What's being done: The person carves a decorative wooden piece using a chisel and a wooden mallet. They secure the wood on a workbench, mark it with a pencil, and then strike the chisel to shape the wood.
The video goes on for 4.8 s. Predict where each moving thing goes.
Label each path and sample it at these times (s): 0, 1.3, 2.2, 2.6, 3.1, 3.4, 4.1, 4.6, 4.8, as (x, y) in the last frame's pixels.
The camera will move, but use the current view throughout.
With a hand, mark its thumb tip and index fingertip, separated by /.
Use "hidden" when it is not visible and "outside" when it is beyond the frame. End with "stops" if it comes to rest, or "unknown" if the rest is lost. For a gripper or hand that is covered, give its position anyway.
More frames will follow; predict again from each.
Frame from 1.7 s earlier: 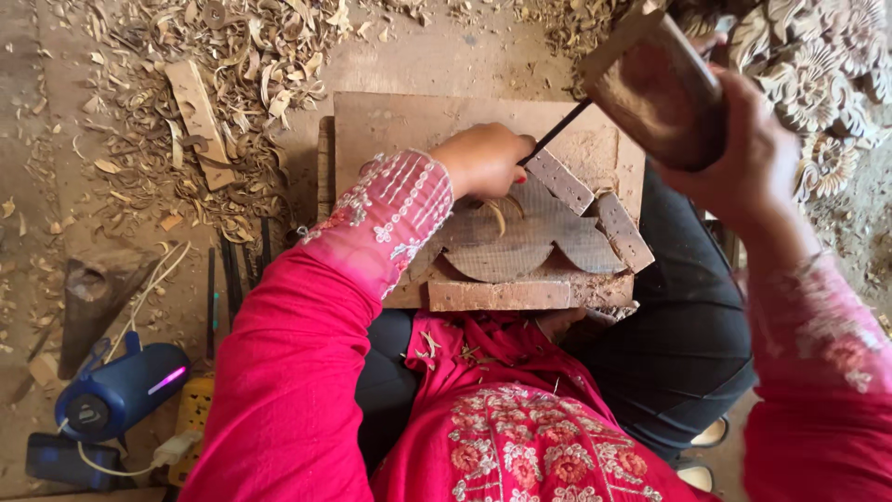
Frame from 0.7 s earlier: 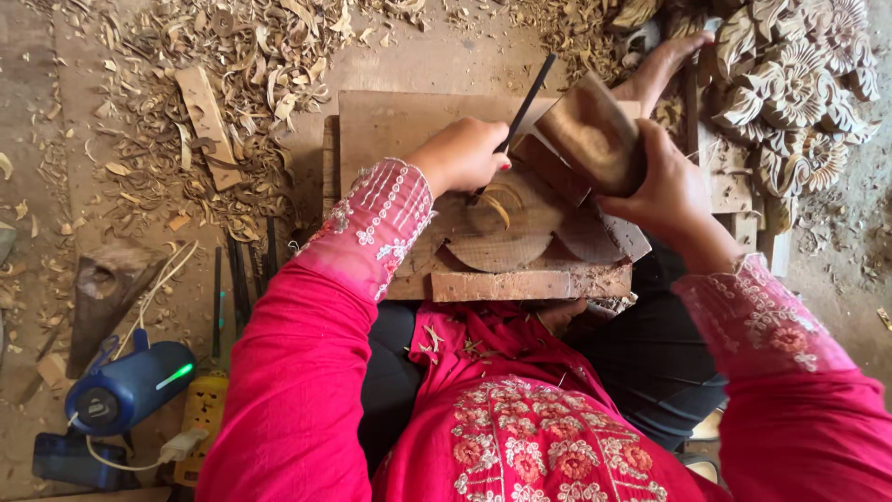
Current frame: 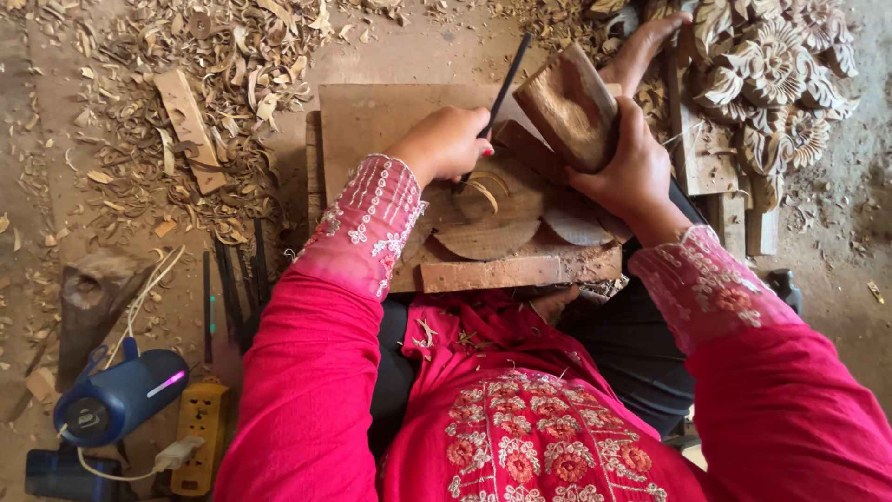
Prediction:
tapered wooden mallet: (574, 114) (564, 113) (561, 110) (559, 108) (559, 111) (559, 113) (561, 114) (565, 112) (644, 40)
left hand: (490, 148)/(478, 142) (474, 144)/(470, 135) (467, 142)/(469, 131) (467, 142)/(474, 131) (466, 144)/(470, 133) (467, 134)/(470, 130) (476, 144)/(466, 135) (478, 143)/(471, 141) (483, 149)/(480, 144)
right hand: (571, 173)/(622, 101) (558, 172)/(614, 97) (555, 170)/(611, 97) (555, 170)/(609, 98) (554, 172)/(607, 102) (554, 173)/(608, 103) (558, 174)/(614, 100) (568, 176)/(610, 96) (602, 84)/outside

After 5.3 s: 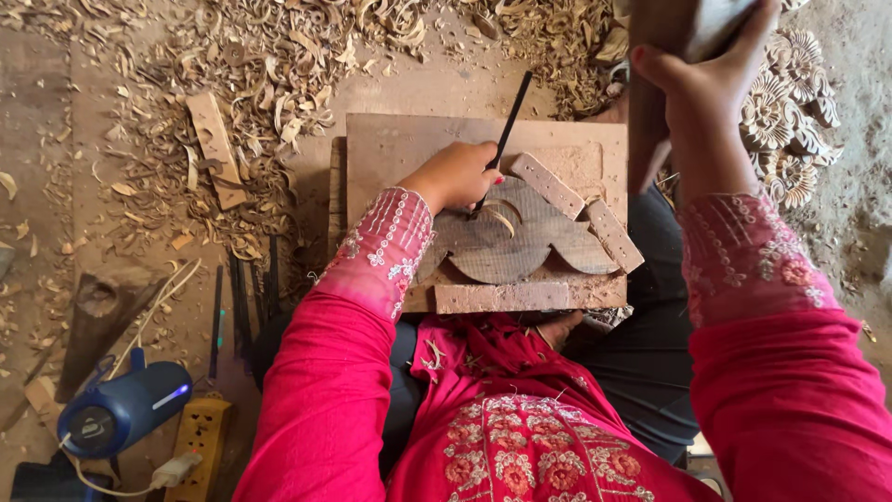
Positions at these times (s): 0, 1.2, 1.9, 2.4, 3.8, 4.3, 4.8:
thin black metal chisel: (502, 144) (499, 144) (490, 143) (479, 148) (444, 168) (441, 172) (432, 179)
tapered wooden mallet: (676, 49) (651, 66) (617, 44) (609, 36) (496, 8) (472, 52) (466, 23)
left hand: (501, 174)/(489, 167) (495, 172)/(488, 172) (493, 177)/(480, 173) (486, 175)/(478, 168) (471, 187)/(461, 193) (469, 188)/(459, 195) (465, 193)/(456, 199)
right hand: (652, 69)/outside (651, 68)/outside (592, 112)/(640, 6) (582, 60)/outside (467, 48)/outside (480, 67)/(463, 4) (445, 74)/(440, 17)

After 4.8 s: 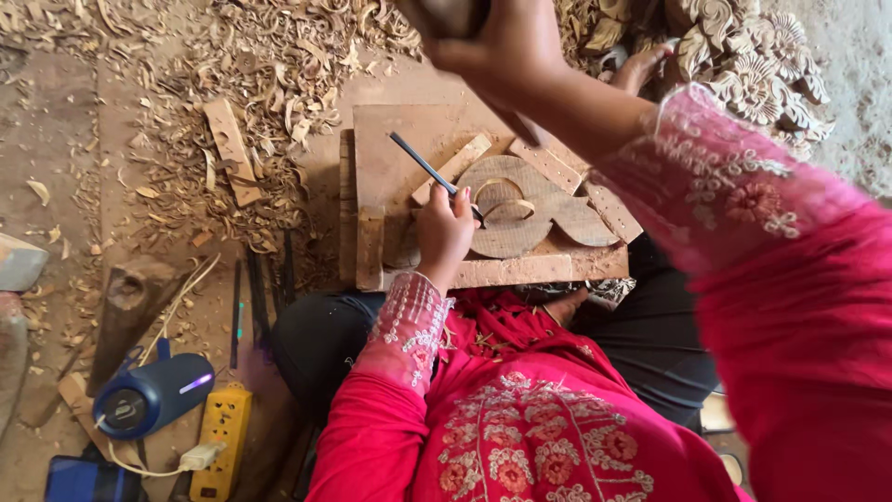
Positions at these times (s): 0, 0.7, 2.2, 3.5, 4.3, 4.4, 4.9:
thin black metal chisel: (438, 179) (432, 190) (438, 247) (490, 212) (492, 192) (485, 196) (474, 212)
tapered wooden mallet: (460, 28) (401, 67) (620, 188) (647, 223) stops
left hand: (470, 190)/(462, 197) (466, 195)/(461, 202) (467, 231)/(465, 233) (500, 202)/(503, 184) (502, 193)/(496, 191) (494, 194)/(488, 195) (487, 212)/(492, 206)
right hand: (444, 75)/(436, 24) (433, 109)/(380, 36) (622, 245)/(657, 163) (649, 271)/(685, 206) (641, 270)/(681, 205) (642, 269)/(680, 204) unknown

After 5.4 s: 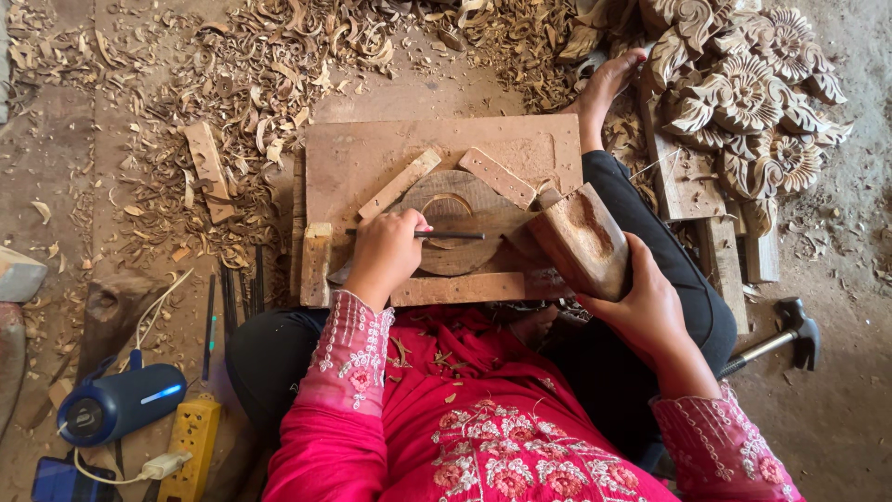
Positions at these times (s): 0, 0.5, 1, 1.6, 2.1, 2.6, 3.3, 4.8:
tapered wooden mallet: (585, 247) (583, 244) (606, 277) stops
right hand: (580, 298)/(626, 230) (579, 297)/(622, 229) (531, 356)/(534, 333) (468, 355)/(459, 340) (466, 357)/(463, 335) (463, 358)/(461, 339) (476, 337)/(475, 327) (457, 328)/(444, 320)

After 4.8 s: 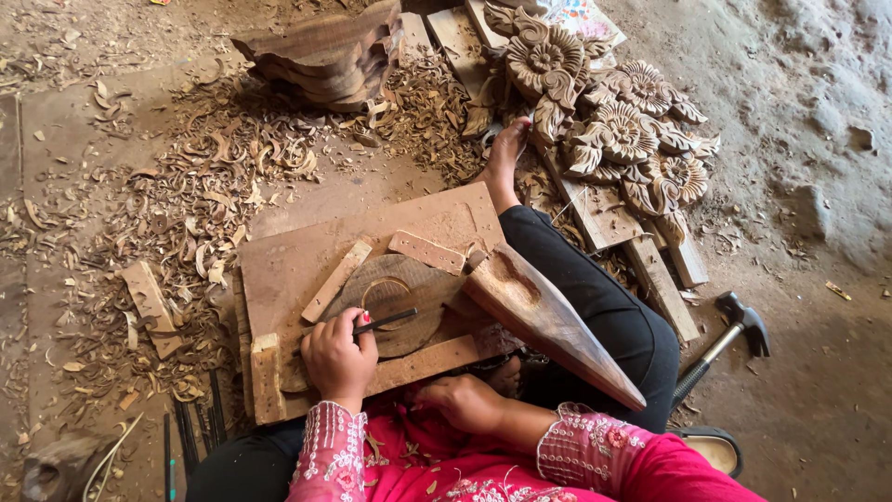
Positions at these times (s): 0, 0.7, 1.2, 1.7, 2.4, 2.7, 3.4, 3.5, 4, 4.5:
right hand: (433, 409)/(419, 404) (430, 422)/(412, 402) (430, 425)/(417, 418) (427, 438)/(422, 430) (438, 411)/(416, 398) (428, 416)/(421, 408) (435, 411)/(416, 401) (433, 411)/(418, 404) (425, 408)/(418, 404) (437, 425)/(446, 421)

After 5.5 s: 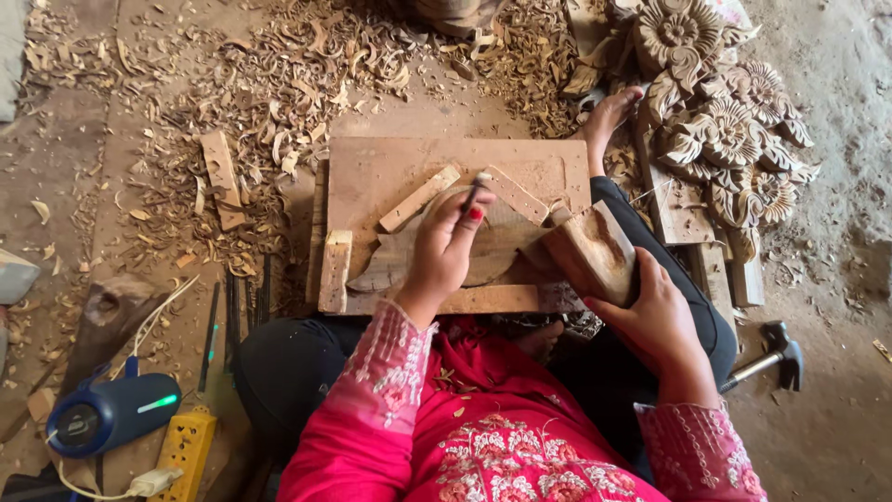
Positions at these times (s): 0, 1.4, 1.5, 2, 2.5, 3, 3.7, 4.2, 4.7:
thin black metal chisel: (468, 204) (480, 164) (483, 165) (492, 168) (504, 170) (516, 179) (523, 186) (534, 205) (537, 211)
tapered wooden mallet: (596, 259) (607, 157) (623, 94) (545, 81) (631, 69) (606, 95) (657, 83) (626, 158) (706, 146)
left hand: (478, 212)/(487, 205) (488, 188)/(482, 185) (489, 190)/(484, 188) (495, 190)/(490, 190) (507, 201)/(496, 192) (505, 211)/(501, 203) (502, 215)/(505, 210) (509, 224)/(516, 220) (513, 235)/(516, 232)
right hand: (589, 302)/(642, 248) (599, 220)/(651, 147) (590, 148)/(652, 64) (576, 109)/(585, 39) (605, 83)/(668, 2) (619, 145)/(643, 70) (634, 138)/(688, 71) (652, 211)/(689, 142) (671, 187)/(744, 144)

